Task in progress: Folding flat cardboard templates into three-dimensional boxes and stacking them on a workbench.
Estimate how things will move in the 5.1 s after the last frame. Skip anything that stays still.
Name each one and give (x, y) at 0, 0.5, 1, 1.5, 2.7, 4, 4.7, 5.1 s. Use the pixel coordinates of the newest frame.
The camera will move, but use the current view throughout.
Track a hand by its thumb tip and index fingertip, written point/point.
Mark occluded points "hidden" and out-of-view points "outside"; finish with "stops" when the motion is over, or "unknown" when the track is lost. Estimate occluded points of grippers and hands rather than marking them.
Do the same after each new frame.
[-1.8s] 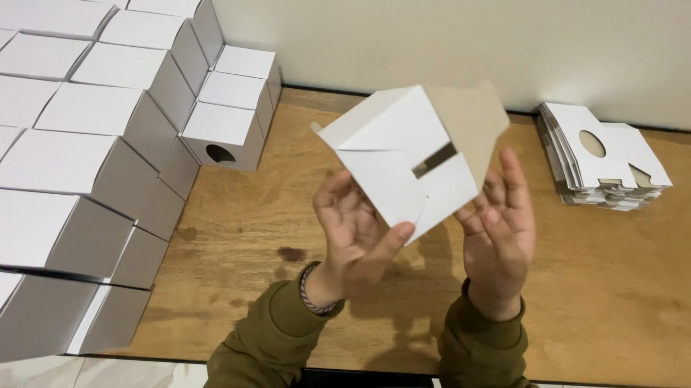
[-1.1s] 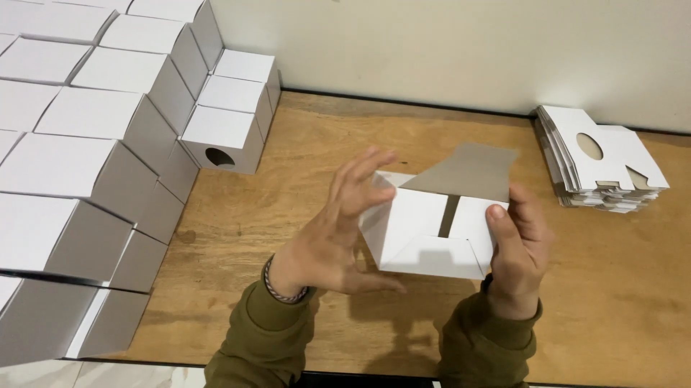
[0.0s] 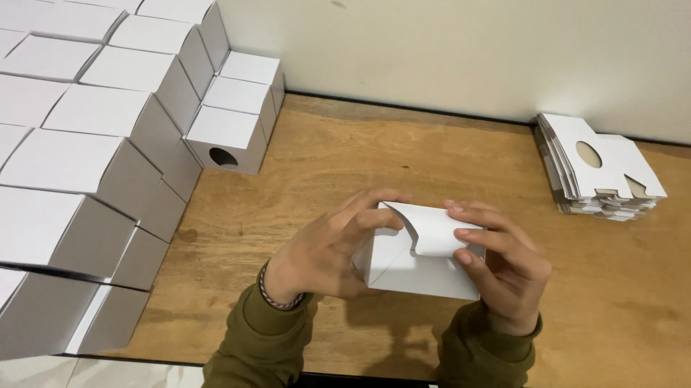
white cardboard box with oval window: (423, 249) (422, 251) (422, 249) (423, 251) (411, 184) (417, 188) (410, 184) (481, 189)
left hand: (389, 282)/(399, 228) (391, 285)/(407, 237) (398, 286)/(407, 238) (374, 268)/(410, 236) (414, 229)/(399, 226) (414, 227)/(407, 205) (400, 248)/(393, 250) (410, 243)/(399, 211)
right hand: (460, 252)/(458, 237) (452, 250)/(453, 246) (442, 247)/(450, 244) (435, 248)/(452, 219) (447, 220)/(474, 211) (444, 223)/(478, 193) (524, 225)/(471, 177) (520, 241)/(523, 173)

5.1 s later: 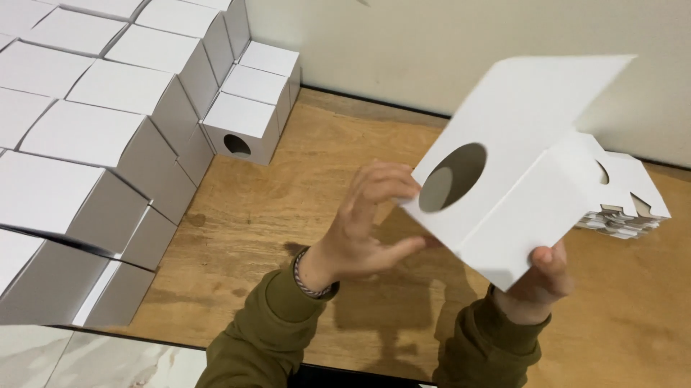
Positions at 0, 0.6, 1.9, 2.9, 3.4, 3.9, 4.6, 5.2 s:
white cardboard box with oval window: (502, 192) (486, 180) (459, 254) (463, 251) (460, 196) (437, 184) (452, 251) (438, 266)
left hand: (428, 240)/(422, 206) (417, 255)/(422, 182) (393, 303)/(404, 238) (389, 285)/(411, 235) (405, 218)/(406, 154) (423, 258)/(373, 130) (417, 310)/(443, 226) (410, 326)/(443, 235)
right hand: (537, 246)/(542, 180) (476, 257)/(562, 243) (499, 315)/(491, 284) (490, 316)/(520, 238) (444, 290)/(511, 197) (463, 314)/(528, 239) (585, 326)/(550, 279) (510, 384)/(481, 301)

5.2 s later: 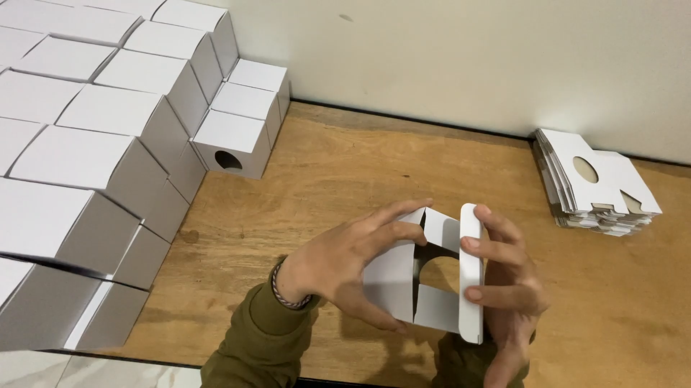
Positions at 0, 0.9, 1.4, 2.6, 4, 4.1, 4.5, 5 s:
white cardboard box with oval window: (423, 272) (415, 292) (417, 284) (402, 199) (400, 186) (410, 191) (437, 246) (441, 253)
left hand: (399, 332)/(428, 240) (395, 343)/(418, 263) (399, 346)/(418, 260) (409, 262)/(376, 195) (423, 256)/(373, 191) (425, 269)/(378, 188) (404, 277)/(399, 214) (403, 272)/(408, 239)
right hand: (498, 387)/(467, 304) (443, 382)/(426, 301) (439, 355)/(436, 291) (437, 263)/(449, 231) (420, 257)/(442, 221) (423, 253)/(456, 220) (495, 268)/(521, 224) (489, 273)/(501, 245)

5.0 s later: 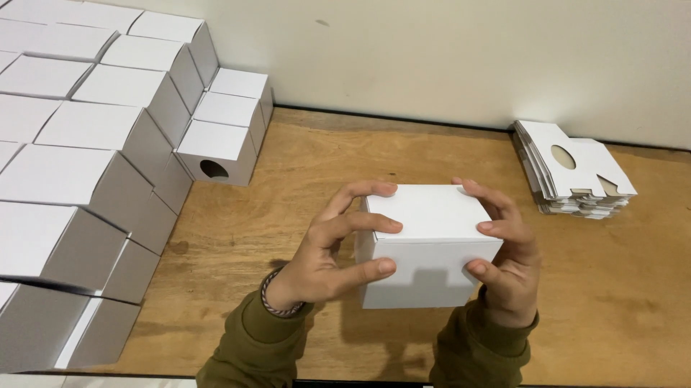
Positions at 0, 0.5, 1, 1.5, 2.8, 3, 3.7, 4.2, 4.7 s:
white cardboard box with oval window: (426, 244) (428, 238) (410, 233) (425, 265) (451, 170) (453, 172) (449, 176) (350, 173) (221, 218)
left hand: (390, 264)/(393, 232) (390, 259)/(393, 239) (361, 243)/(343, 184) (350, 203)/(370, 183) (385, 241)/(367, 173) (385, 242)/(366, 173) (386, 247)/(373, 173) (306, 233)/(296, 174) (208, 253)/(184, 229)
right hand: (474, 260)/(482, 232) (471, 251)/(473, 238) (460, 297)/(480, 226) (482, 318)/(530, 206) (468, 231)/(527, 193) (469, 235)/(522, 195) (469, 233)/(522, 194) (372, 234)/(397, 183) (261, 261)/(257, 218)

